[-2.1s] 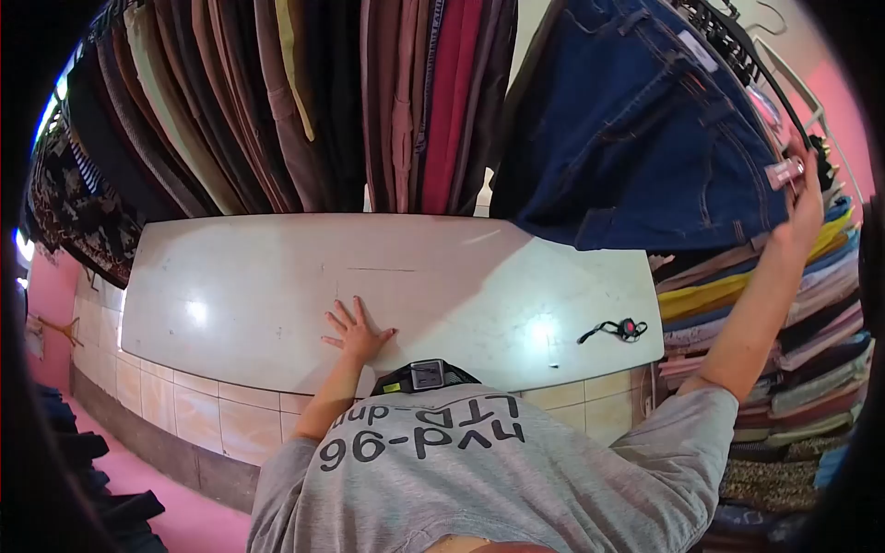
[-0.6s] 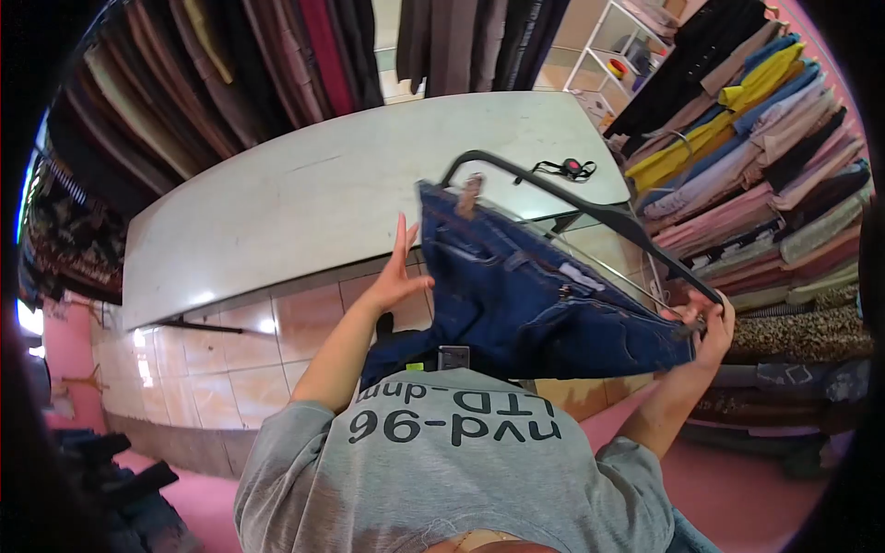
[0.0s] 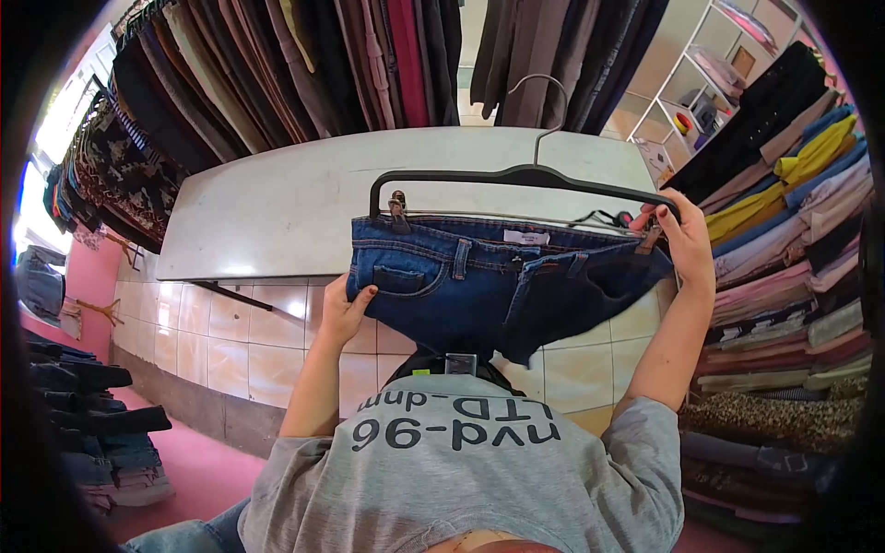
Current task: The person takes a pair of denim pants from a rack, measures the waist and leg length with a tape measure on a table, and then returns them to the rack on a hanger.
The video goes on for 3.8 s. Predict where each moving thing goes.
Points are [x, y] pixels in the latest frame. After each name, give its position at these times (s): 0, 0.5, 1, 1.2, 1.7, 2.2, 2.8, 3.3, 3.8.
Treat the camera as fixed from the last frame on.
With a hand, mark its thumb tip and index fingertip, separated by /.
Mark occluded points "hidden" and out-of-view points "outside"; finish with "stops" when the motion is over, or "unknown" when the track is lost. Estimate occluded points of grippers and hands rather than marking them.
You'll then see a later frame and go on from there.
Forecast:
blue denim cargo pants on clip hanger: [498, 293] [453, 223] [451, 230] stops
black tape measure with strap: [624, 218] [624, 218] [624, 218] [624, 218] [624, 218] [627, 226] [614, 165] [411, 173] [403, 180]
left hand: [376, 284]/[372, 279] [411, 214]/[399, 186] stops
right hand: [657, 203]/[646, 209] [495, 184]/[506, 164] [490, 207]/[498, 184] [488, 202]/[496, 181] [566, 183]/[576, 178] [617, 230]/[634, 222] [614, 170]/[627, 152] [407, 179]/[406, 168] [402, 185]/[402, 175]

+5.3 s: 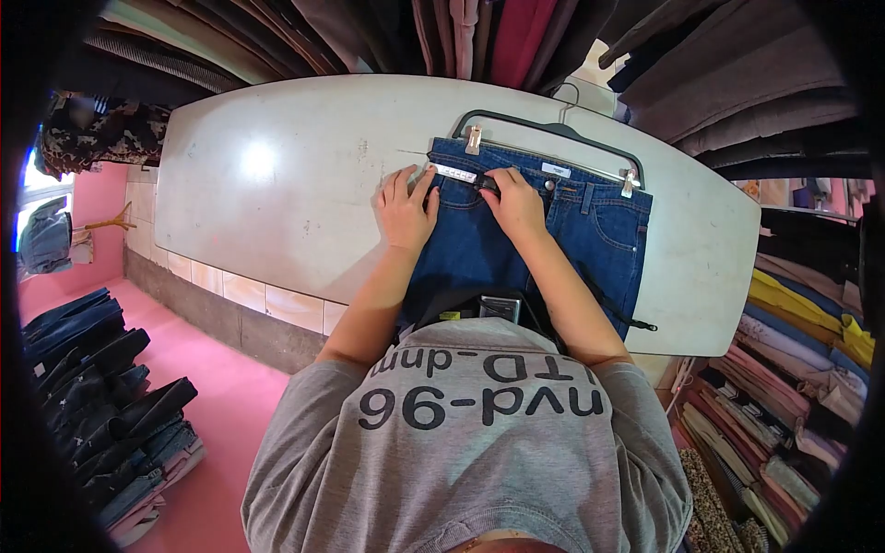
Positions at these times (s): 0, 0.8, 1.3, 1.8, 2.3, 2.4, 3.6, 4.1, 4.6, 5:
black tape measure with strap: [487, 182] [532, 193] [555, 200] [579, 211] [596, 212] [603, 215] [648, 227] [661, 231] stops
right hand: [484, 191]/[490, 176] [528, 203]/[536, 188] [550, 211]/[557, 193] [573, 218]/[579, 202] [589, 220]/[594, 203] [595, 222]/[600, 206] [639, 234]/[643, 217] [651, 237]/[654, 221] stops

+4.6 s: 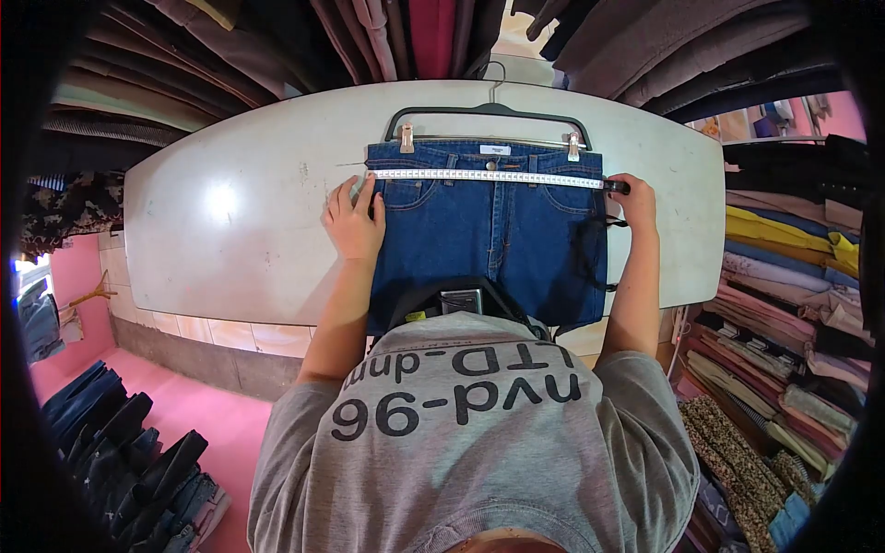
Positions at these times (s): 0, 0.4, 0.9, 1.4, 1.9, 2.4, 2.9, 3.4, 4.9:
blue denim cargo pants on clip hanger: [487, 235] [487, 235] [487, 235] [487, 235] [487, 235] [487, 235] [487, 235] [487, 235] [632, 255]
black tape measure with strap: [617, 187] [618, 185] [617, 185] [617, 185] [617, 185] [618, 185] [619, 185] [619, 192] [852, 255]
left hand: [377, 197]/[372, 178] [377, 197]/[371, 177] [377, 197]/[372, 177] [377, 197]/[372, 178] [377, 197]/[372, 177] [377, 198]/[372, 178] [377, 197]/[372, 177] [386, 182]/[372, 154] [113, 158]/[161, 150]
right hand: [615, 195]/[613, 178] [614, 195]/[613, 178] [616, 195]/[613, 179] [615, 196]/[613, 179] [613, 196]/[612, 179] [615, 196]/[612, 179] [615, 195]/[613, 179] [616, 200]/[619, 184] [834, 233]/[837, 236]

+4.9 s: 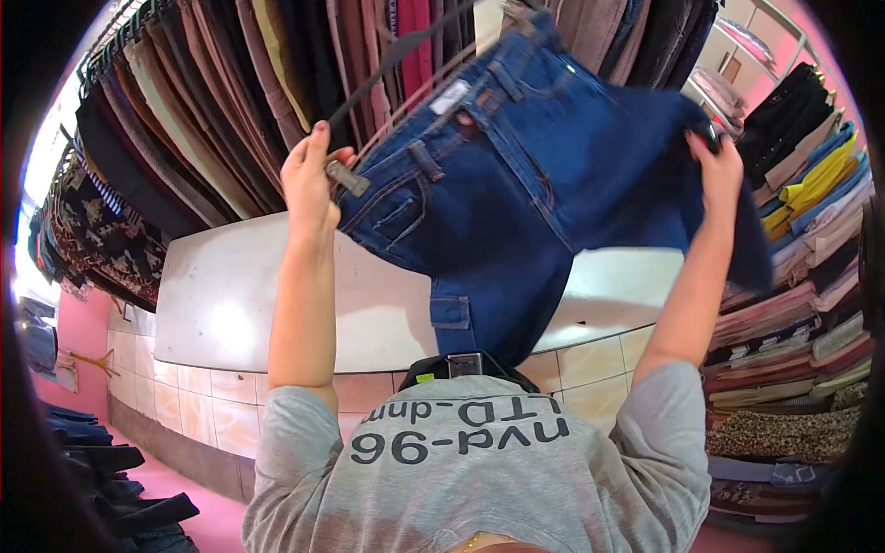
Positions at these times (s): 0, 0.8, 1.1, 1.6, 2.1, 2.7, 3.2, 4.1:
blue denim cargo pants on clip hanger: [539, 200] [390, 277] [394, 273] [431, 272] [415, 291] [422, 289] [439, 276] [438, 251]
black tape measure with strap: [714, 135] [635, 313] [548, 373] [634, 327] [578, 291] [599, 283] [601, 246] [526, 195]
left hand: [317, 123]/[327, 138] [261, 324]/[271, 330] [248, 290]/[260, 300] [251, 288]/[263, 294] [257, 362]/[266, 359] [355, 256]/[351, 237] [401, 226]/[407, 212] [405, 251]/[410, 239]
right hand: [687, 136]/[698, 139] [637, 297]/[628, 304] [533, 379]/[534, 373] [624, 312]/[629, 313] [570, 281]/[579, 252] [594, 276]/[603, 255] [593, 235]/[596, 239] [527, 174]/[524, 179]

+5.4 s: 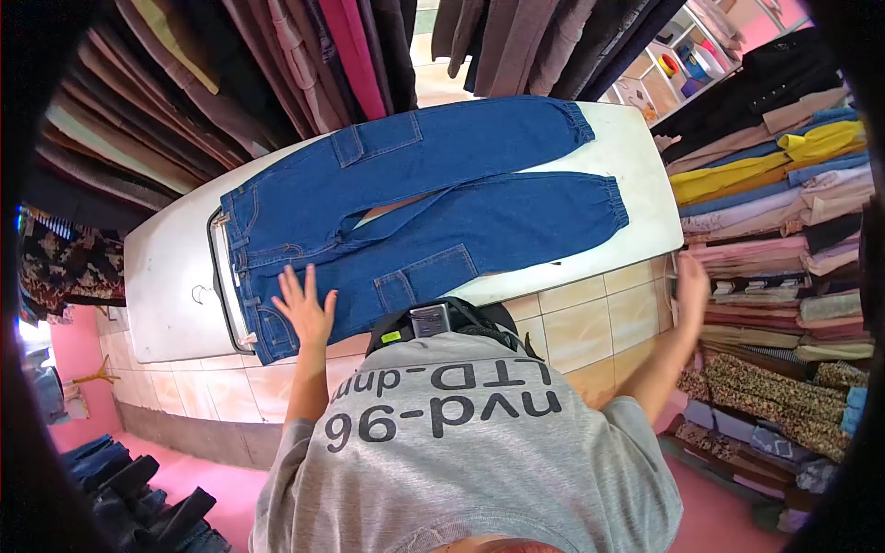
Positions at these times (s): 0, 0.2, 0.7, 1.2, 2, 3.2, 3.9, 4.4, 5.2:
blue denim cargo pants on clip hanger: [422, 221] [417, 221] [407, 221] [414, 220] [391, 211] stops
black tape measure with strap: [590, 231] [601, 246] [605, 240] [600, 235] [546, 276] [482, 296] [451, 281] [412, 264] [400, 243]
left hand: [329, 293]/[306, 267] [297, 311]/[269, 293] [333, 281]/[323, 253] [342, 227]/[335, 224] [306, 234]/[309, 216] [365, 243]/[372, 213] [399, 255]/[411, 251] [403, 247]/[404, 247] [384, 207]/[384, 202]
right hand: [683, 260]/[686, 256] [599, 229]/[613, 210] [603, 223]/[610, 206] [600, 218]/[610, 197] [541, 245]/[546, 225] [483, 276]/[490, 248] [445, 282]/[452, 265] [405, 263]/[420, 259] [395, 244]/[410, 240]

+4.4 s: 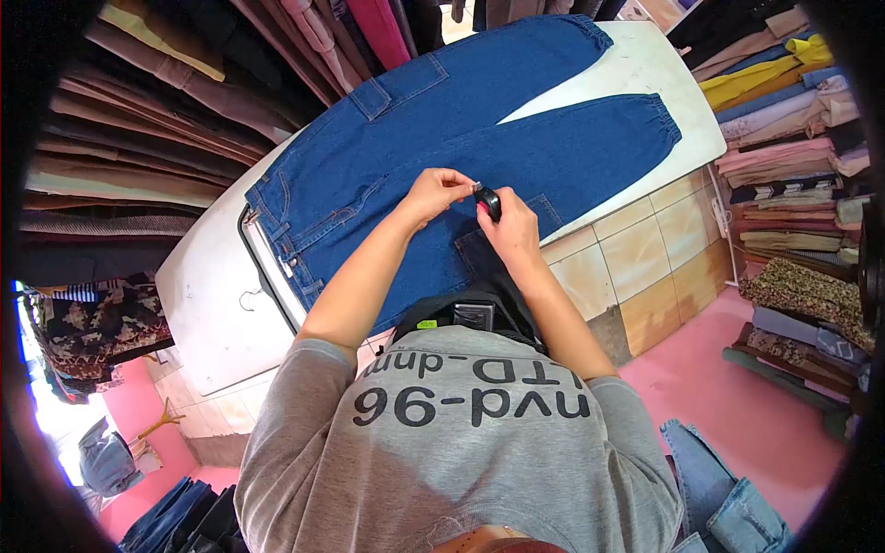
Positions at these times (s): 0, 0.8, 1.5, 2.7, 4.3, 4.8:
black tape measure with strap: [488, 203] [465, 187] [469, 188] [492, 220] [521, 274] [521, 274]
left hand: [474, 188]/[474, 188] [438, 154]/[436, 149] [439, 176]/[441, 149] [443, 180]/[440, 150] unknown
right hand: [482, 204]/[498, 196] [461, 189]/[476, 181] [463, 192]/[479, 185] [486, 223]/[502, 217] [513, 276]/[526, 269] [513, 276]/[526, 270]

